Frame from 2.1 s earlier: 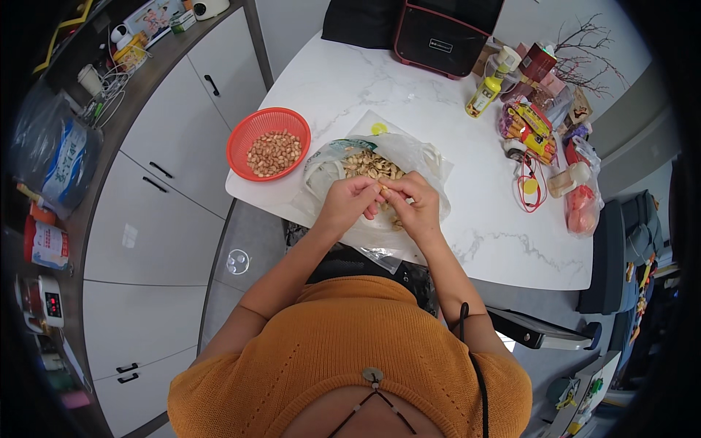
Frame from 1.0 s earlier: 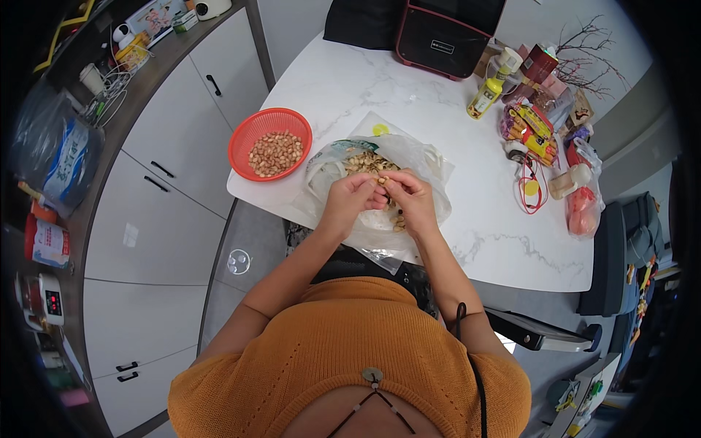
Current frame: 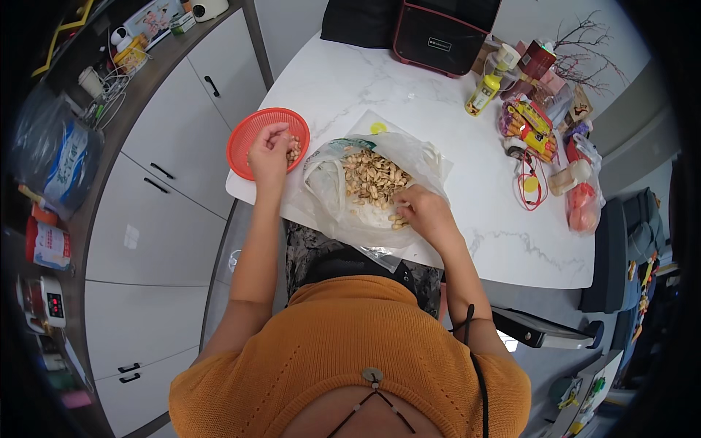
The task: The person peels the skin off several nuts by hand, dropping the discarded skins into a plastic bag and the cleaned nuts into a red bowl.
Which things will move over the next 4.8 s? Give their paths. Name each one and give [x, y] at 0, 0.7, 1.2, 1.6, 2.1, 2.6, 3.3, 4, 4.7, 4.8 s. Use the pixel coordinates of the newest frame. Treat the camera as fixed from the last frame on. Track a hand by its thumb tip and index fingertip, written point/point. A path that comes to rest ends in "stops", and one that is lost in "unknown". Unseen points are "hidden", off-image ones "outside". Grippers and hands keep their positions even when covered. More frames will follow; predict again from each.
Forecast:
peanut in shell: hidden hidden hidden hidden hidden [384, 193] [396, 183] [398, 185] [392, 190] [391, 189]
left hand: [285, 134]/[285, 124] [343, 146]/[355, 138] [368, 161]/[380, 163] [370, 163]/[380, 162] [375, 162]/[386, 163] [279, 126]/[281, 125] [378, 192]/[378, 181] [380, 183]/[382, 179] [384, 184]/[388, 187] [384, 185]/[388, 186]
right hand: [403, 210]/[400, 199] [393, 218]/[395, 213] unknown

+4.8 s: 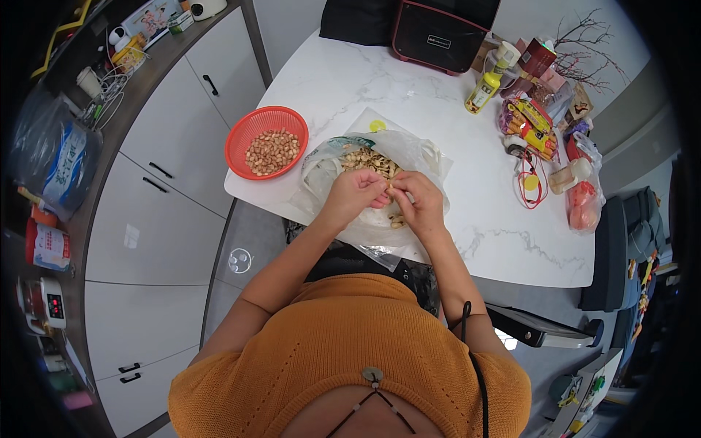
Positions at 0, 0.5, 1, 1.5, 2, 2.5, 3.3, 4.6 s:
peanut in shell: [390, 187] [388, 184] [384, 179] [387, 175] [387, 181] [384, 182] [385, 179] [397, 162]
right hand: [393, 190]/[397, 185] [390, 187]/[393, 181] [389, 183]/[388, 174] [390, 182]/[391, 172] [399, 174]/[398, 172] [389, 187]/[389, 177] [390, 179]/[386, 179] [397, 167]/[388, 164]

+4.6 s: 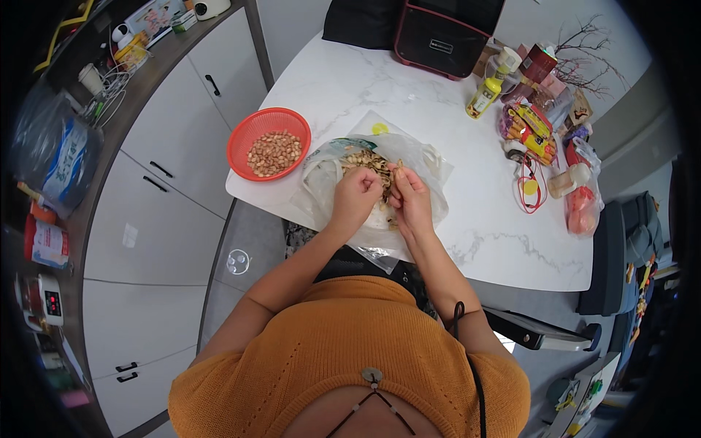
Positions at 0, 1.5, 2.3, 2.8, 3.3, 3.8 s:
peanut in shell: hidden hidden hidden hidden [383, 205] [392, 188]
left hand: [378, 182]/[376, 182] [349, 159]/[357, 156] [316, 133]/[327, 129] [260, 119]/[266, 116] [343, 152]/[348, 147] [362, 173]/[368, 170]
right hand: [399, 171]/[389, 168] [371, 203]/[372, 199] [396, 209]/[396, 199] [387, 230]/[390, 217] [383, 210]/[380, 197] [394, 188]/[387, 180]

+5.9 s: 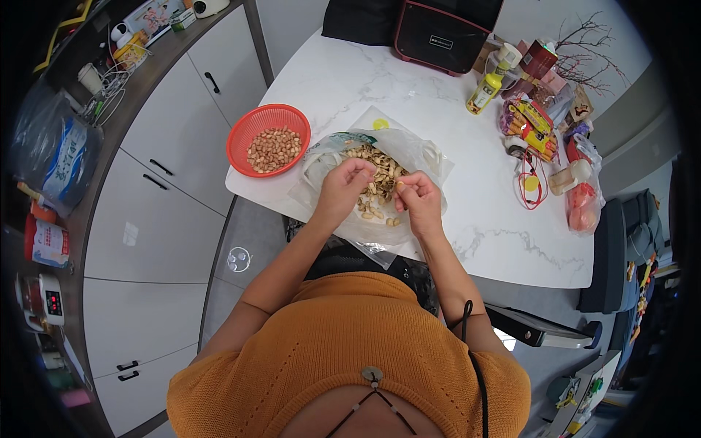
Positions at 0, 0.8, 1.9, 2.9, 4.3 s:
peanut in shell: [400, 184] [395, 181] [381, 180] hidden hidden
peanut in shell: hidden hidden hidden [382, 192] [394, 179]
right hand: [399, 184]/[399, 183] [395, 185]/[396, 180] [385, 184]/[384, 175] [384, 198]/[385, 194] [393, 184]/[390, 177]

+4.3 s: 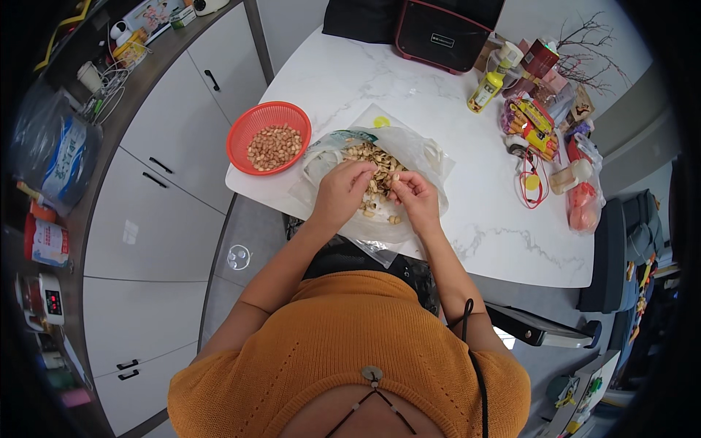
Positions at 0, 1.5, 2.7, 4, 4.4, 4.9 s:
left hand: [367, 174]/[371, 167] [378, 173]/[387, 180] [371, 166]/[376, 155] [360, 163]/[362, 145] [300, 132]/[297, 118] [291, 123]/[294, 112]
right hand: [394, 182]/[391, 175] [390, 183]/[392, 179] [395, 178]/[397, 166] [383, 189]/[385, 184] [375, 218]/[374, 207] [376, 209]/[377, 201]

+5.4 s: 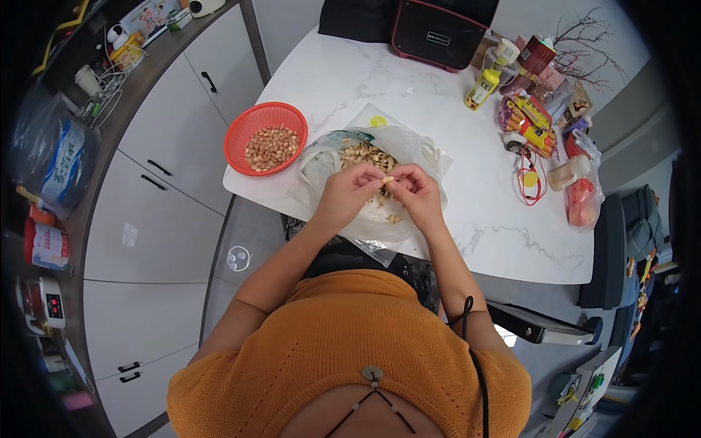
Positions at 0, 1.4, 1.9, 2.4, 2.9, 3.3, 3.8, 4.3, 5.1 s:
right hand: [389, 183]/[391, 174] [398, 175]/[398, 169] [402, 175]/[395, 169] [395, 181]/[393, 174] [393, 183]/[392, 171] [392, 182]/[387, 171] [399, 174]/[398, 171] [395, 177]/[392, 173] [388, 184]/[384, 178]

